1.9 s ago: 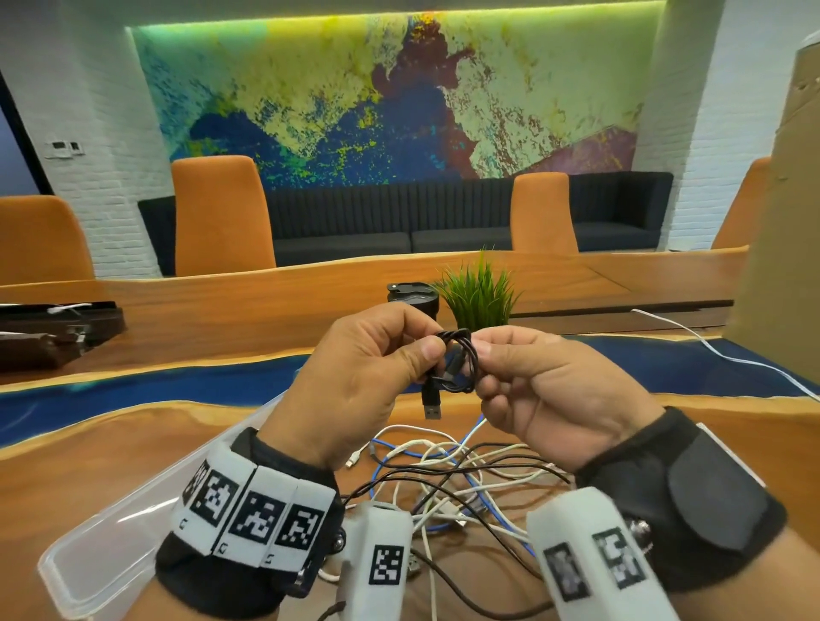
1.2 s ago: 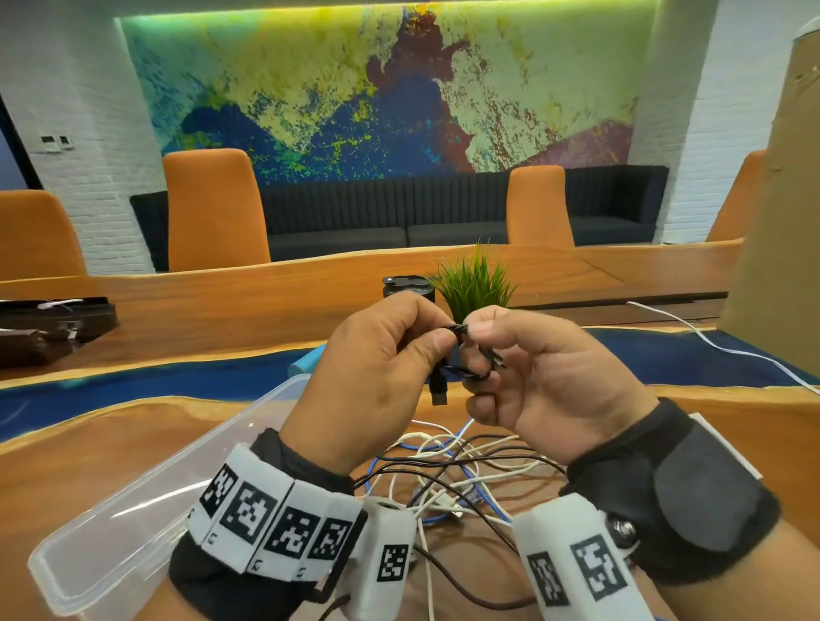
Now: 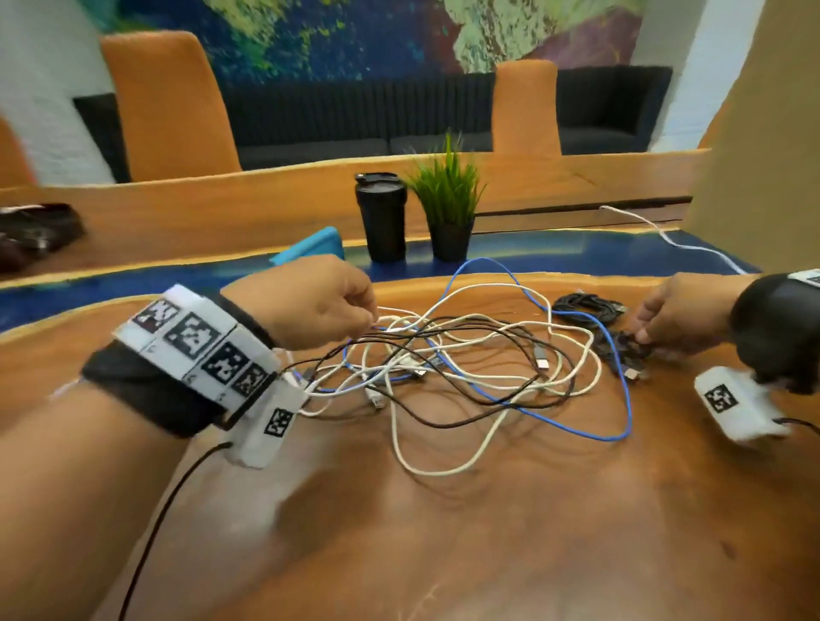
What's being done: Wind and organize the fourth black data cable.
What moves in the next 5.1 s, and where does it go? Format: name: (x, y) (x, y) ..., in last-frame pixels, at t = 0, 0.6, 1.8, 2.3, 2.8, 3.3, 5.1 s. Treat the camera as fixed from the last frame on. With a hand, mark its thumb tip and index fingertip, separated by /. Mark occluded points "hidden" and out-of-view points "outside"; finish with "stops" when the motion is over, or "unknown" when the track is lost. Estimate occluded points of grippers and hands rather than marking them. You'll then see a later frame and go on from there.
left hand: (373, 318)/(372, 326) (348, 379)/(359, 357) unknown
right hand: (649, 341)/(646, 344) (485, 423)/(466, 398) unknown

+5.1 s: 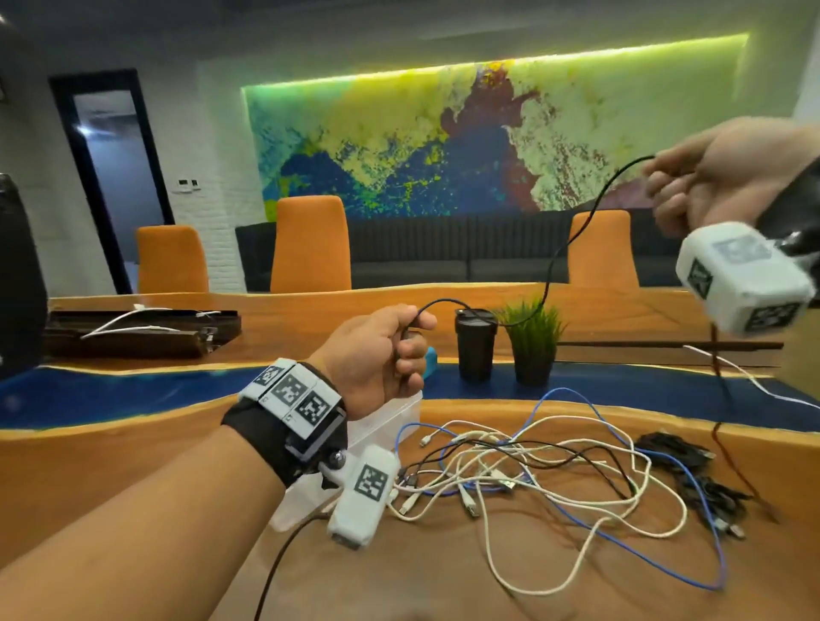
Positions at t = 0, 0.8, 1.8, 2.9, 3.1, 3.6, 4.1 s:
black USB cable with grey plug: hidden (479, 282) (525, 319) (537, 325) (533, 300) (532, 358) (517, 337)

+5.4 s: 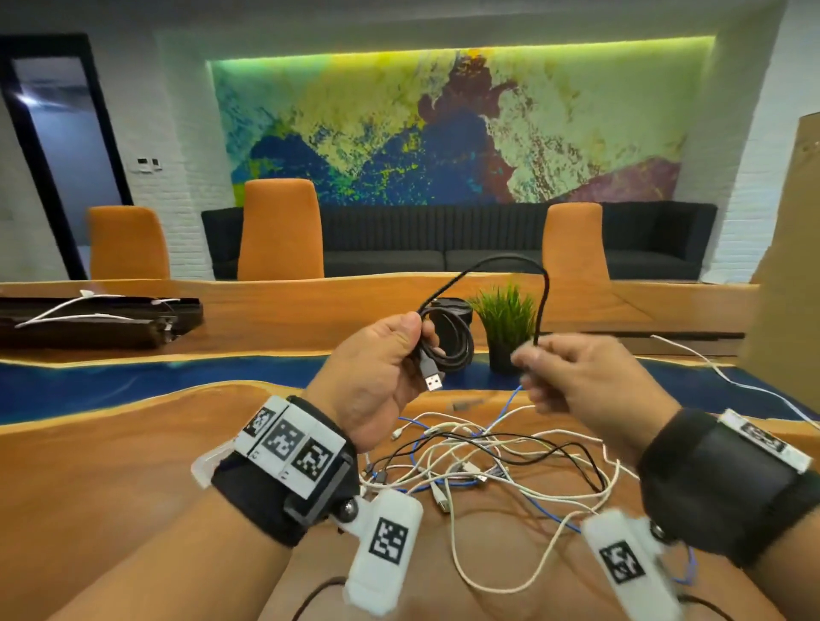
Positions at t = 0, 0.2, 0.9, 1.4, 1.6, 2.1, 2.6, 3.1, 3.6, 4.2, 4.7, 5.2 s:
black USB cable with grey plug: (447, 337) (456, 349) (486, 345) (478, 340) (423, 309) (487, 326) (491, 330) (494, 327) (401, 286) (495, 344) (465, 334) (482, 348)
left hand: (416, 315)/(435, 326) (429, 322)/(449, 337) (471, 320)/(489, 333) (462, 320)/(468, 341) (399, 293)/(415, 312) (460, 318)/(472, 329) (464, 320)/(479, 332) (475, 315)/(491, 321) (385, 287)/(402, 289) (484, 324)/(486, 339) (446, 317)/(458, 320) (475, 334)/(487, 347)
right hand: (525, 352)/(513, 368) (553, 310)/(528, 316) (528, 330)/(507, 326) (496, 363)/(482, 351) (588, 308)/(572, 316) (562, 312)/(552, 314) (538, 316)/(531, 315) (496, 354)/(487, 341) (455, 423)/(456, 426) (516, 344)/(511, 348) (516, 350)/(510, 349) (479, 362)/(476, 356)

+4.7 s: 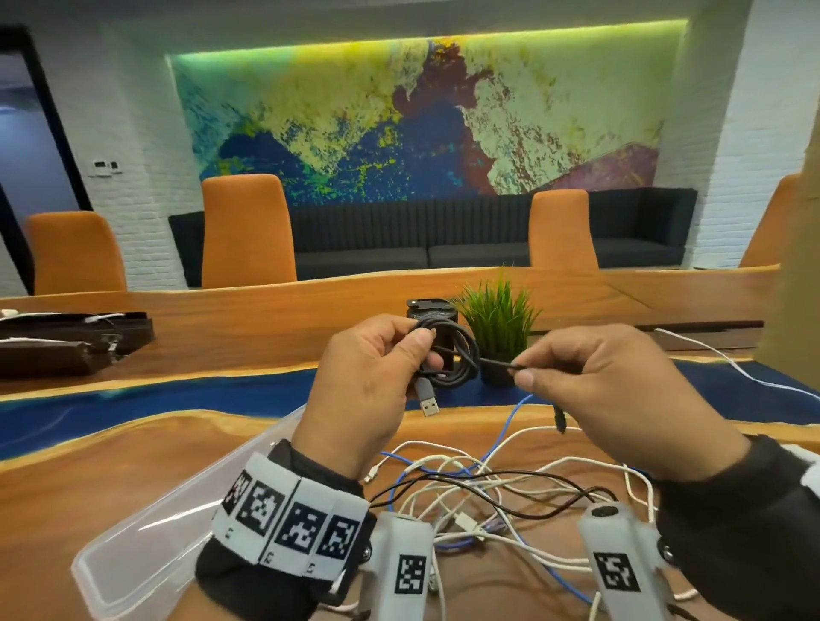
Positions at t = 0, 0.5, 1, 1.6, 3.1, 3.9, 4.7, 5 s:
black USB cable with grey plug: (447, 353) (474, 373) (479, 418) (480, 392) (479, 415) (482, 389) (476, 366) (482, 375)
left hand: (420, 331)/(437, 335) (461, 354)/(478, 371) (469, 387)/(489, 380) (458, 353)/(478, 345) (470, 388)/(487, 377) (470, 361)/(487, 344) (448, 335)/(454, 328) (456, 349)/(464, 344)
right hand: (518, 372)/(510, 373) (469, 393)/(464, 384) (532, 335)/(516, 339) (508, 359)/(494, 354) (516, 361)/(496, 361) (497, 383)/(474, 380) (474, 382)/(474, 360) (501, 380)/(498, 378)

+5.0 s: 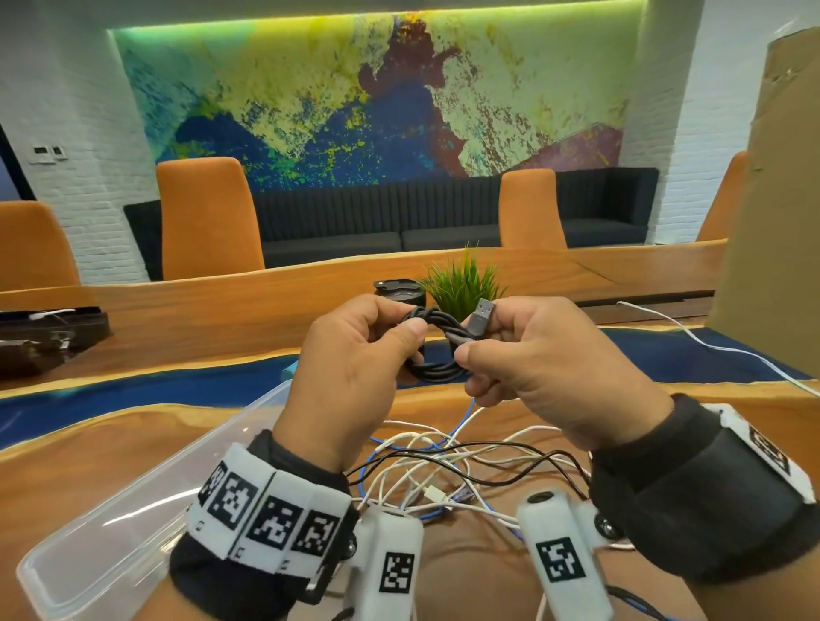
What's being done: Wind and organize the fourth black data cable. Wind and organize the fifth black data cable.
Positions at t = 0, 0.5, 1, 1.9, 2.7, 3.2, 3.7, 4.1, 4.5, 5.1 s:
black USB cable with grey plug: (436, 344) (717, 404) (753, 530) (792, 582) (792, 582) (792, 582) (792, 582) (792, 582) hidden hidden
thin black USB cable: (487, 461) (487, 461) (487, 461) (460, 159) (501, 88) (482, 105) (457, 125) (431, 146) (381, 306) (409, 322)
left hand: (415, 323)/(422, 317) (506, 457)/(492, 435) (413, 517)/(412, 504) (392, 410)/(348, 330) (163, 152)/(180, 202) unknown
right hand: (460, 352)/(457, 350) (718, 395)/(735, 394) (755, 516)/(762, 500) outside outside/(662, 9) unknown

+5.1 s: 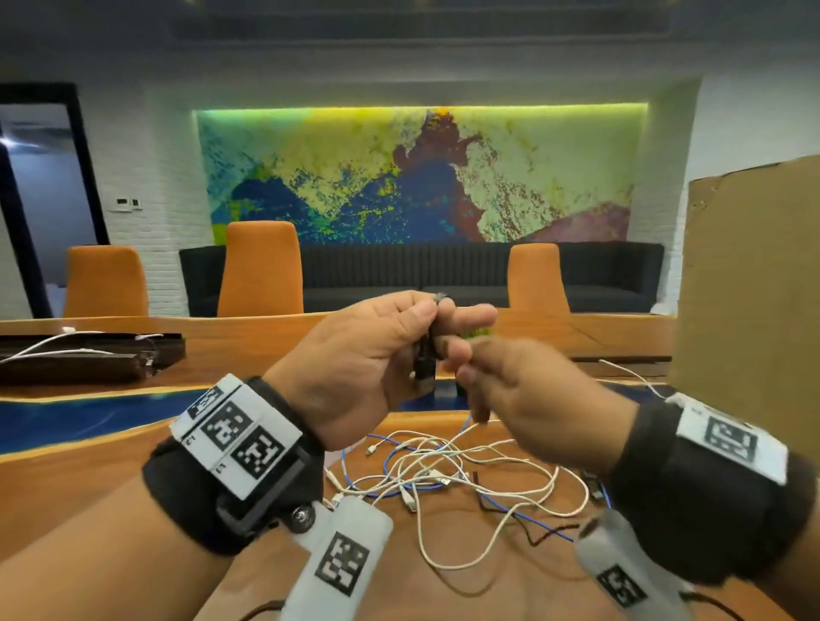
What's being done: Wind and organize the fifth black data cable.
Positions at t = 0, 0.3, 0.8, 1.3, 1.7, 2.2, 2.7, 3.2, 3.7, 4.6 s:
thin black USB cable: (428, 339) (451, 348) (432, 350) (413, 357) (390, 341) (396, 349) (410, 343) (429, 349) (445, 358) (429, 340)
left hand: (434, 303)/(454, 317) (443, 353)/(448, 379) (429, 357)/(439, 375) (399, 333)/(407, 346) (367, 317)/(369, 324) (374, 314)/(386, 340) (386, 319)/(406, 335) (426, 330)/(434, 349) (439, 337)/(448, 352) (414, 328)/(431, 335)
right hand: (456, 368)/(438, 380) (463, 327)/(475, 333) (441, 376)/(453, 391) (487, 356)/(476, 370) (483, 400)/(475, 416) (495, 393)/(491, 405) (499, 357)/(491, 358) (432, 355)/(428, 317) (448, 334)/(440, 340) (498, 312)/(487, 311)

